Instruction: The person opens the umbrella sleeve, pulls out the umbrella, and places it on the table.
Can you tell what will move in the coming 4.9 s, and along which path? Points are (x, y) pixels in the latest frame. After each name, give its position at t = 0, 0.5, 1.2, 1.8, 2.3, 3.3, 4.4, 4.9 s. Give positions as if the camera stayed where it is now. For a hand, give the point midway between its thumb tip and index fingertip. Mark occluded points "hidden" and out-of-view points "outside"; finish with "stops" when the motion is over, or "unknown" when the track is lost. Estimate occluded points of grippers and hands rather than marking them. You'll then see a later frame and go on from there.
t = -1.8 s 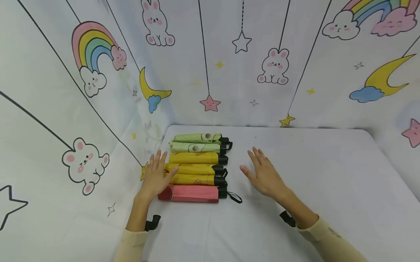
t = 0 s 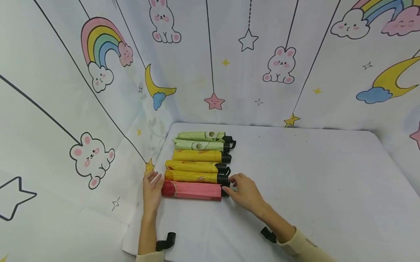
right hand: (227, 186) (226, 190) (226, 194) (225, 189) (226, 189) (233, 187) (246, 190) (255, 192)

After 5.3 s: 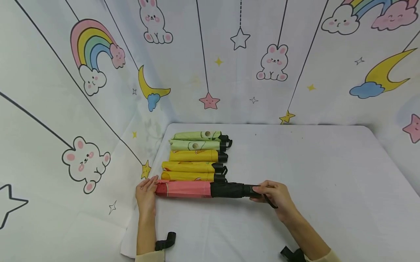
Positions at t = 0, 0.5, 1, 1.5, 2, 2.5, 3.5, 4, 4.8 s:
pink and black folded umbrella: (232, 190) (235, 192) (238, 192) (244, 194) (249, 195) (255, 200) (256, 207) stops
left hand: (151, 182) (152, 181) (149, 183) (148, 182) (148, 183) (148, 183) (148, 184) (148, 182) (147, 175)
right hand: (256, 191) (260, 193) (267, 195) (277, 196) (284, 199) (292, 205) (294, 209) (288, 205) (261, 184)

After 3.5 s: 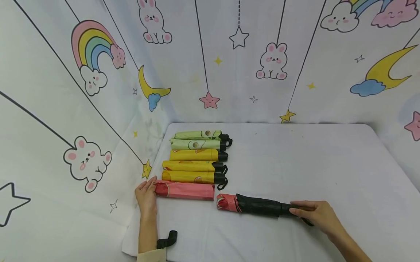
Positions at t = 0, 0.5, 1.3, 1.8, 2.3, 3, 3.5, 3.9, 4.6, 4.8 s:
left hand: (149, 183) (148, 181) (148, 174) (150, 172) (153, 171) (156, 171) stops
right hand: (294, 207) (288, 204) (261, 182) (247, 175) (234, 174) (224, 176) (223, 181) (223, 180) (218, 176) (217, 175)

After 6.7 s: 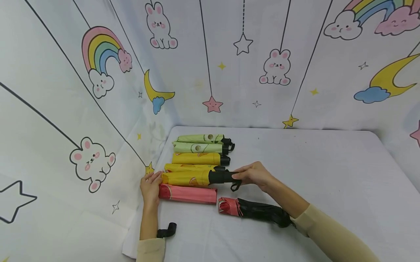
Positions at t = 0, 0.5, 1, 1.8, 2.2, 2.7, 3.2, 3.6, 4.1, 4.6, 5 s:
yellow and black folded umbrella: (223, 177) (225, 177) (228, 177) (232, 176) (234, 176) (239, 179) (244, 181) (249, 186) (252, 191) (253, 194) (253, 195)
right hand: (233, 175) (238, 175) (244, 174) (254, 175) (258, 176) (269, 179) (276, 183) (283, 188) (286, 192) (285, 198) (284, 191)

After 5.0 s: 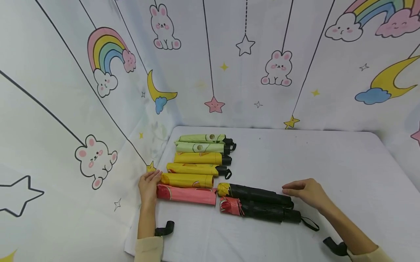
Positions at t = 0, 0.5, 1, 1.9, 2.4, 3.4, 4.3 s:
left hand: (156, 173) (158, 167) (160, 162) (164, 162) (166, 162) stops
right hand: (285, 191) (269, 178) (254, 169) (234, 166) (228, 173) (225, 170) (220, 166)

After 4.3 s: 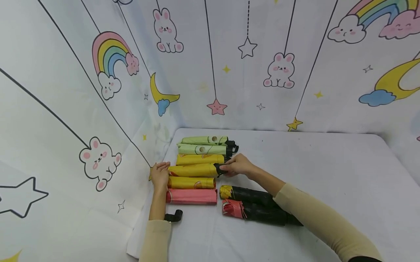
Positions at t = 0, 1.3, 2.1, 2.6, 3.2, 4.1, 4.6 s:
yellow and black folded umbrella: (220, 170) (223, 164) (226, 164) (228, 164) (231, 165) (237, 166) (240, 167)
right hand: (223, 168) (231, 162) (239, 161) (243, 160) (250, 163) (262, 165) (266, 166)

